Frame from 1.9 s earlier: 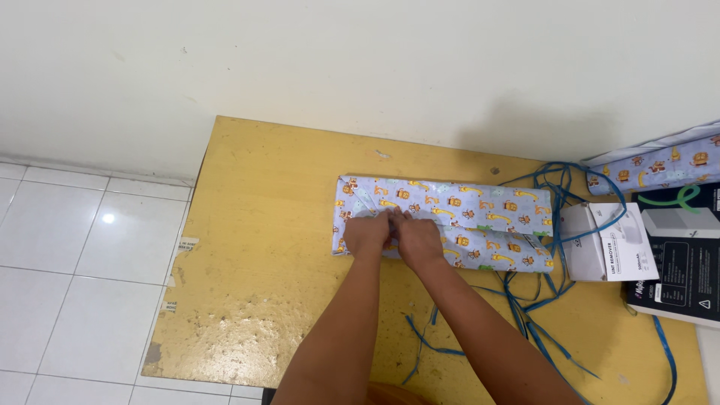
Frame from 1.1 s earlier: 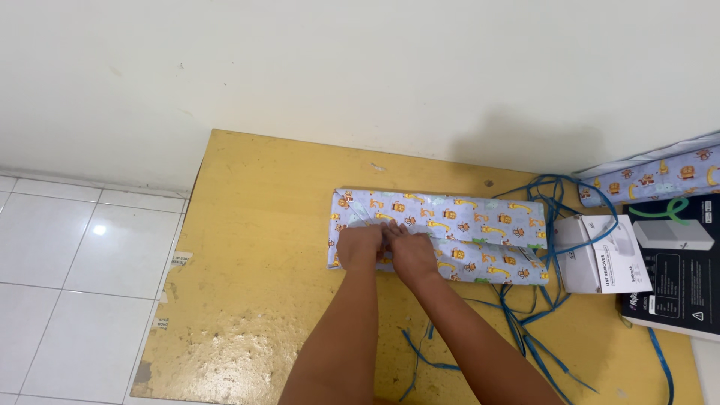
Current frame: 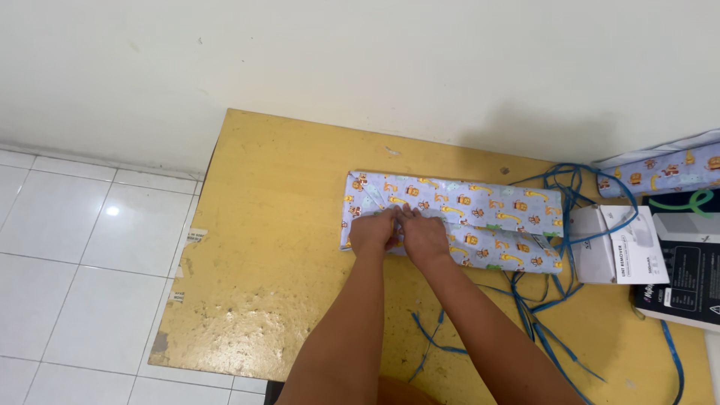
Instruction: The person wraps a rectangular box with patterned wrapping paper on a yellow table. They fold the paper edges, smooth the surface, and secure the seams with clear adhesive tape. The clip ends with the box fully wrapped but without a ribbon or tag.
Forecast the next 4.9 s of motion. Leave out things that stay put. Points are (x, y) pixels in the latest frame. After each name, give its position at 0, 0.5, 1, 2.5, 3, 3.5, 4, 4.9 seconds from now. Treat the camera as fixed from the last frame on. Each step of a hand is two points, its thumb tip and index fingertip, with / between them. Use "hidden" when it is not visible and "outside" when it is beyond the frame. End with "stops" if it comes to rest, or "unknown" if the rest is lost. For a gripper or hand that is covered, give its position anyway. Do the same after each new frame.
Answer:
small roll of clear tape: hidden hidden hidden hidden hidden (348, 249) (322, 235) (314, 209)
left hand: (395, 210)/(392, 229) (391, 217)/(392, 233) (398, 216)/(392, 232) (387, 232)/(383, 235) (363, 246)/(350, 230) (335, 234)/(353, 226) (314, 221)/(340, 228) (334, 250)/(312, 226)
right hand: (407, 230)/(400, 211) (403, 215)/(404, 199) (398, 215)/(407, 208) (395, 218)/(408, 214) (395, 229)/(406, 226) stops

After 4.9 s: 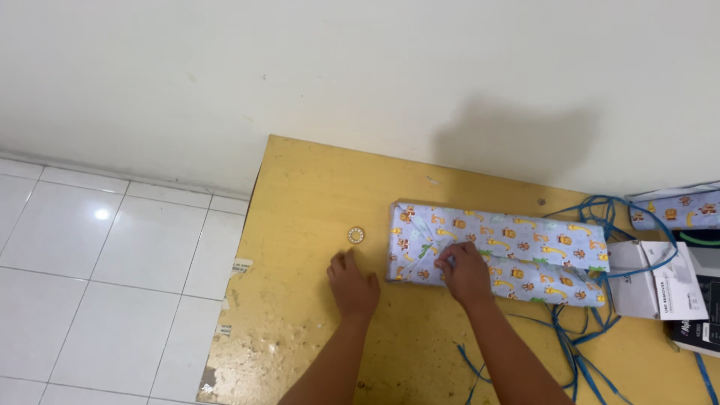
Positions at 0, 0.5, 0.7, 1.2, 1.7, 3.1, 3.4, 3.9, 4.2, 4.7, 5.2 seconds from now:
left hand: (372, 274)/(351, 249) (431, 268)/(434, 240) (438, 269)/(437, 238) (440, 270)/(431, 238) (436, 272)/(436, 237) (439, 267)/(436, 234) (440, 268)/(437, 233) (426, 293)/(430, 255) (428, 292)/(429, 255) (429, 307)/(426, 256) (425, 275)/(422, 241)
right hand: (438, 259)/(444, 255) (447, 264)/(449, 254) (442, 266)/(445, 239) (439, 266)/(438, 238) (440, 266)/(440, 237) (440, 266)/(450, 229) (440, 266)/(451, 230) (441, 268)/(444, 243) (443, 276)/(446, 253) (436, 308)/(448, 265) (441, 274)/(447, 241)

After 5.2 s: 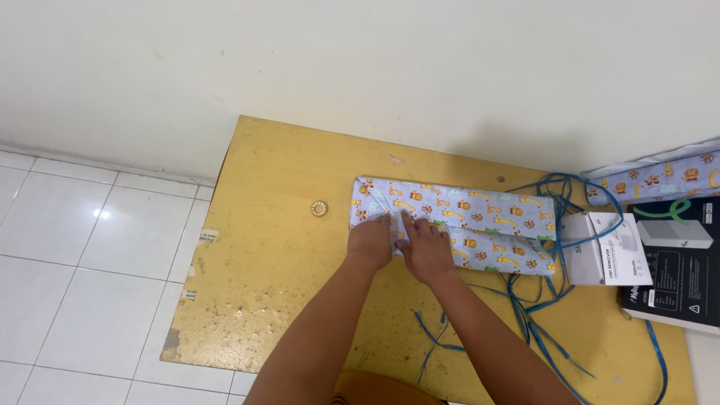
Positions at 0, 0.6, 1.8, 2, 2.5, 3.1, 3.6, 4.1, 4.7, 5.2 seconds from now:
left hand: (387, 248)/(384, 216) (389, 249)/(381, 237) (388, 248)/(382, 220) (387, 249)/(387, 216) (393, 253)/(387, 219) (393, 258)/(391, 218) (385, 257)/(382, 208) (398, 249)/(383, 212) (396, 249)/(394, 211) (387, 260)/(392, 216)
right hand: (401, 245)/(406, 214) (395, 245)/(399, 212) (395, 247)/(401, 210) (394, 246)/(401, 210) (403, 254)/(412, 225) (404, 254)/(413, 228) (411, 242)/(416, 222) (402, 245)/(405, 219) (399, 252)/(407, 210) (435, 246)/(447, 221)

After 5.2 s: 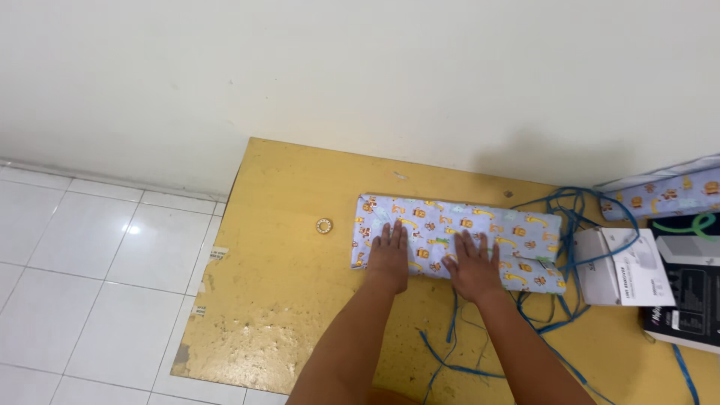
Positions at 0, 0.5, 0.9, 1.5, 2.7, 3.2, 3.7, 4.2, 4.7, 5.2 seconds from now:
box wrapped in animal-print paper: (457, 242) (458, 243) (454, 241) (451, 254) stops
left hand: (395, 273)/(401, 229) (396, 270)/(403, 229) (389, 257)/(401, 227) (390, 277)/(399, 234) (391, 281)/(397, 232) (390, 281)/(397, 231) (389, 288)/(395, 232) (403, 299)/(396, 236) stops
right hand: (444, 260)/(457, 234) (522, 301)/(541, 279) (551, 290)/(561, 285) (560, 299)/(567, 299) (448, 283)/(463, 253) (503, 296)/(512, 272) (491, 222)/(497, 212) (463, 222)/(467, 215) (531, 228)/(538, 233) (565, 239)/(550, 235)

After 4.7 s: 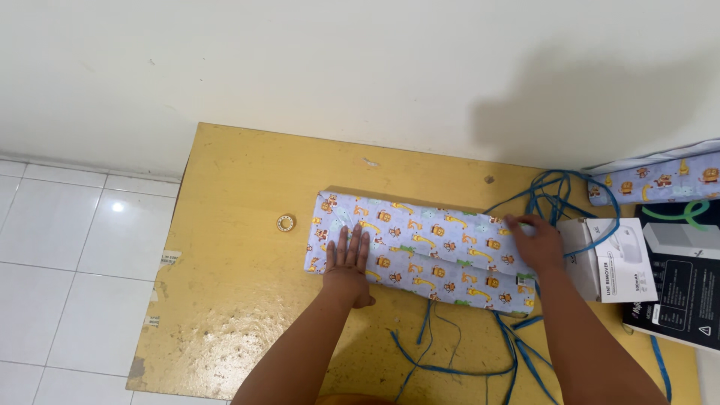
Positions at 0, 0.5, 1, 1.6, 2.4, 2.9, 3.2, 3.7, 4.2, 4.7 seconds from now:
left hand: (373, 301)/(362, 234) (372, 300)/(361, 232) (372, 300)/(361, 233) (372, 299)/(362, 232) (373, 294)/(368, 232) (379, 285)/(373, 236) (409, 289)/(392, 243) (410, 285)/(392, 243) stops
right hand: (510, 220)/(518, 224) (547, 228)/(532, 223) (529, 239)/(521, 218) (424, 242)/(427, 225) (424, 291)/(434, 259) (505, 305)/(524, 288) (517, 294)/(530, 286) (526, 301)/(528, 295) (522, 300)/(520, 307) (517, 291)/(528, 291)

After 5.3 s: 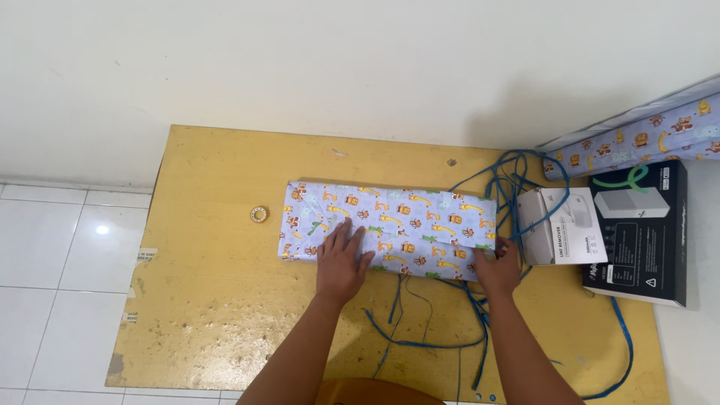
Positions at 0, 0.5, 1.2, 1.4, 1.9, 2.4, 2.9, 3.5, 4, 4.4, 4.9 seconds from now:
left hand: (371, 253)/(361, 228) (373, 256)/(357, 229) (368, 247)/(353, 226) (368, 246)/(353, 226) (375, 257)/(354, 224) (370, 255)/(353, 226) (366, 256)/(353, 227) (362, 194)/(345, 171) (369, 206)/(348, 182) stops
right hand: (474, 246)/(497, 241) (481, 243)/(496, 234) (395, 277)/(400, 253) (384, 278)/(388, 248) (452, 273)/(462, 245) (429, 259)/(432, 247) (380, 207)/(382, 182) (424, 221)/(428, 196) (451, 220)/(455, 195) (452, 217)/(485, 188) (473, 216)/(479, 218)

